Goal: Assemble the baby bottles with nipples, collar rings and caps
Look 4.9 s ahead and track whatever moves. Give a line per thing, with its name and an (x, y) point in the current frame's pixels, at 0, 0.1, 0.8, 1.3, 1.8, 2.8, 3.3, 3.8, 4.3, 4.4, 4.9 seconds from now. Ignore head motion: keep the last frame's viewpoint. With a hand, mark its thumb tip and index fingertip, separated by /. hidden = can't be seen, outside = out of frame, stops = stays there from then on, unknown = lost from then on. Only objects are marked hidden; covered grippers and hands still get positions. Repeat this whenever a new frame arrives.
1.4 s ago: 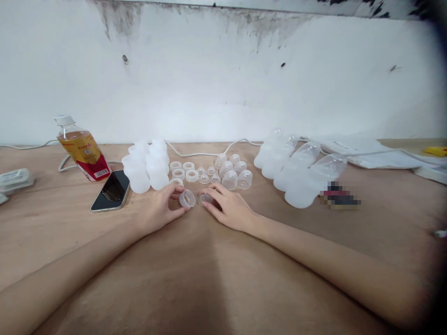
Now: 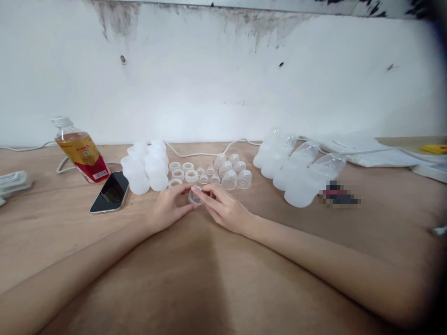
clear silicone nipple: (198, 193) (199, 192) (198, 193) (200, 196) (197, 199) (196, 200) (197, 203) (198, 204) (197, 203) (197, 203) (197, 197)
left hand: (198, 204)/(198, 187) (199, 203)/(199, 186) (197, 202)/(197, 185) (198, 204)/(201, 186) (194, 198)/(196, 196) (193, 199)/(196, 196) (195, 202)/(196, 198) (193, 201)/(197, 196) (192, 203)/(194, 199) (192, 202)/(195, 198) (193, 197)/(196, 193)
right hand: (208, 202)/(190, 191) (208, 201)/(192, 190) (206, 207)/(191, 203) (202, 193)/(197, 192) (201, 199)/(196, 198) (201, 199)/(198, 197) (200, 203)/(199, 198) (201, 203)/(198, 198) (202, 204)/(198, 198) (201, 204)/(198, 197) (202, 197)/(197, 192)

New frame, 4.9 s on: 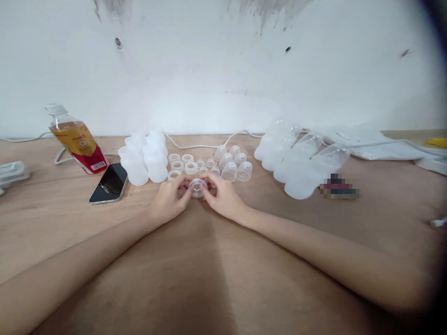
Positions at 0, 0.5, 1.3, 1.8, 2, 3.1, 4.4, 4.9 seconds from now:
translucent collar ring: (197, 188) (196, 188) (196, 190) (195, 190) (196, 190) (197, 184) (206, 173) (206, 171)
clear silicone nipple: (197, 188) (196, 187) (196, 188) (195, 189) (196, 189) (204, 181) (214, 175) (215, 173)
frosted baby bottle body: (156, 165) (156, 165) (156, 165) (156, 165) (156, 165) (156, 165) (184, 177) (185, 180)
left hand: (192, 188)/(195, 185) (193, 185)/(194, 183) (193, 187)/(192, 187) (193, 189)/(192, 187) (194, 189)/(193, 187) (165, 163)/(154, 138) (192, 190)/(186, 173) (190, 191)/(183, 175)
right hand: (201, 188)/(197, 183) (200, 185)/(197, 184) (199, 187)/(198, 187) (200, 189)/(199, 187) (201, 188)/(199, 188) (194, 192)/(196, 177) (203, 180)/(207, 165) (206, 179)/(212, 170)

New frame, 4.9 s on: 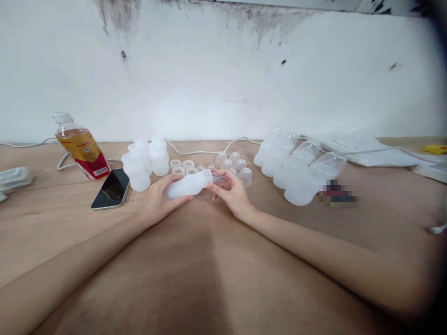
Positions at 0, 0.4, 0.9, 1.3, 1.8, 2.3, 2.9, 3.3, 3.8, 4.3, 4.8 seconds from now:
translucent collar ring: (207, 178) (206, 184) (208, 190) (207, 191) (206, 188) (206, 190) (207, 192) (207, 190) (208, 190) (201, 176) (198, 173)
clear silicone nipple: (216, 180) (214, 184) (217, 188) (215, 188) (214, 186) (214, 187) (215, 189) (215, 189) (212, 180) (209, 172) (206, 170)
frosted baby bottle body: (186, 186) (185, 189) (186, 196) (185, 196) (184, 194) (184, 195) (186, 196) (186, 196) (188, 196) (181, 186) (179, 183)
clear dome cap: (244, 177) (244, 177) (244, 177) (244, 177) (244, 177) (244, 177) (244, 177) (244, 177) (244, 177) (244, 177) (246, 201)
left hand: (192, 197)/(184, 181) (190, 200)/(185, 179) (190, 199)/(190, 189) (188, 201)/(189, 191) (189, 204)/(187, 185) (190, 205)/(188, 185) (190, 207)/(189, 186) (189, 206)/(189, 186) (190, 206)/(189, 185) (186, 193)/(181, 177) (185, 191)/(179, 176)
right hand: (207, 186)/(214, 176) (206, 194)/(214, 182) (215, 194)/(204, 184) (210, 201)/(201, 183) (207, 203)/(199, 178) (206, 198)/(201, 186) (205, 193)/(209, 200) (205, 202)/(200, 183) (202, 186)/(205, 193) (246, 180)/(250, 170) (249, 205)/(241, 195)

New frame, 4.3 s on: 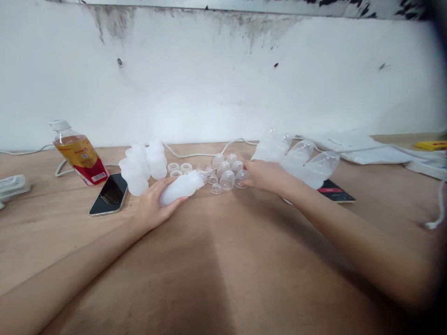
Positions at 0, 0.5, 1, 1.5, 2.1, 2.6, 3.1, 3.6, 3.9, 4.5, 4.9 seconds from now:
translucent collar ring: (198, 179) (195, 176) (191, 173) (199, 179) (202, 183) (202, 185) (201, 191) (201, 191) (215, 167) (262, 142) (258, 148)
clear silicone nipple: (206, 175) (203, 172) (199, 168) (208, 176) (211, 179) (210, 181) (210, 187) (210, 187) (222, 159) hidden hidden
frosted baby bottle body: (179, 189) (177, 187) (173, 184) (180, 190) (181, 192) (182, 195) (181, 198) (183, 198) (196, 187) (253, 154) (252, 162)
clear dome cap: (242, 179) (243, 203) (218, 164) (214, 177) (213, 179) (211, 181) (212, 187) (210, 187) (223, 159) (268, 132) (262, 140)
left hand: (184, 196)/(178, 180) (182, 195)/(176, 179) (180, 190)/(173, 177) (185, 198)/(181, 180) (186, 201)/(181, 182) (185, 204)/(183, 184) (187, 207)/(184, 189) (188, 205)/(184, 190) (188, 207)/(184, 177) (185, 202)/(192, 190) (183, 200)/(193, 195)
right hand: (244, 181)/(247, 171) (247, 207)/(239, 196) (220, 168)/(218, 159) (214, 186)/(208, 170) (215, 189)/(205, 171) (213, 193)/(202, 171) (210, 198)/(201, 180) (209, 199)/(200, 180) (221, 171)/(217, 148) (258, 135)/(263, 122) (257, 144)/(259, 131)

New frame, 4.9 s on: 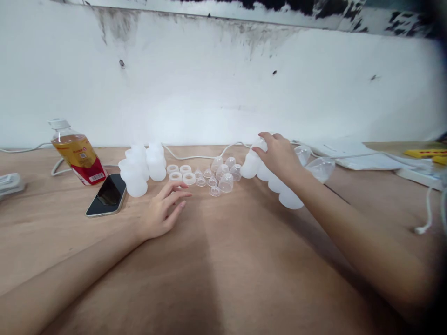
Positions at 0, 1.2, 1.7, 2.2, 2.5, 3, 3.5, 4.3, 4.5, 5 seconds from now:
translucent collar ring: (175, 189) (175, 189) (175, 189) (175, 189) (175, 189) (175, 189) (175, 189) (177, 191) (183, 197) (185, 199)
clear silicone nipple: (215, 191) (215, 191) (215, 191) (215, 191) (215, 191) (215, 191) (215, 191) (212, 193) (209, 197) (208, 197)
left hand: (183, 202)/(192, 197) (194, 226)/(199, 201) (194, 226)/(198, 201) (194, 226)/(198, 201) (194, 226)/(197, 201) (194, 225)/(197, 200) (194, 226)/(198, 202) (181, 205)/(182, 192) (183, 204)/(188, 199) (187, 206)/(187, 187)
right hand: (256, 148)/(258, 135) (205, 214)/(199, 186) (199, 226)/(196, 199) stops

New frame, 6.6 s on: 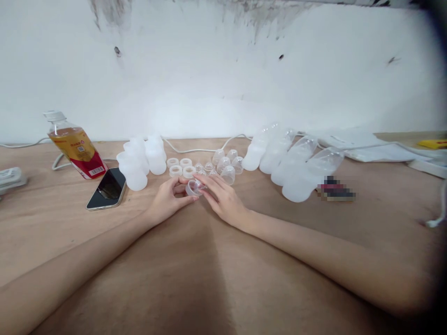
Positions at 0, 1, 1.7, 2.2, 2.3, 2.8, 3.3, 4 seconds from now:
translucent collar ring: (193, 188) (190, 188) (195, 191) (196, 195) (195, 194) (193, 196) (195, 193) (194, 198)
clear silicone nipple: (198, 185) (193, 186) (195, 190) (196, 193) (195, 193) (193, 194) (195, 199) (194, 189)
left hand: (199, 197)/(192, 186) (198, 197)/(190, 186) (193, 189)/(192, 187) (192, 193)/(192, 192) (193, 191)/(192, 191) (191, 192)/(190, 193) (193, 195)/(191, 192) (188, 202)/(190, 193)
right hand: (205, 190)/(191, 177) (201, 198)/(191, 194) (199, 189)/(197, 186) (199, 191)/(198, 191) (198, 190)/(198, 191) (196, 193)/(195, 192) (199, 194)/(196, 191) (201, 201)/(197, 192)

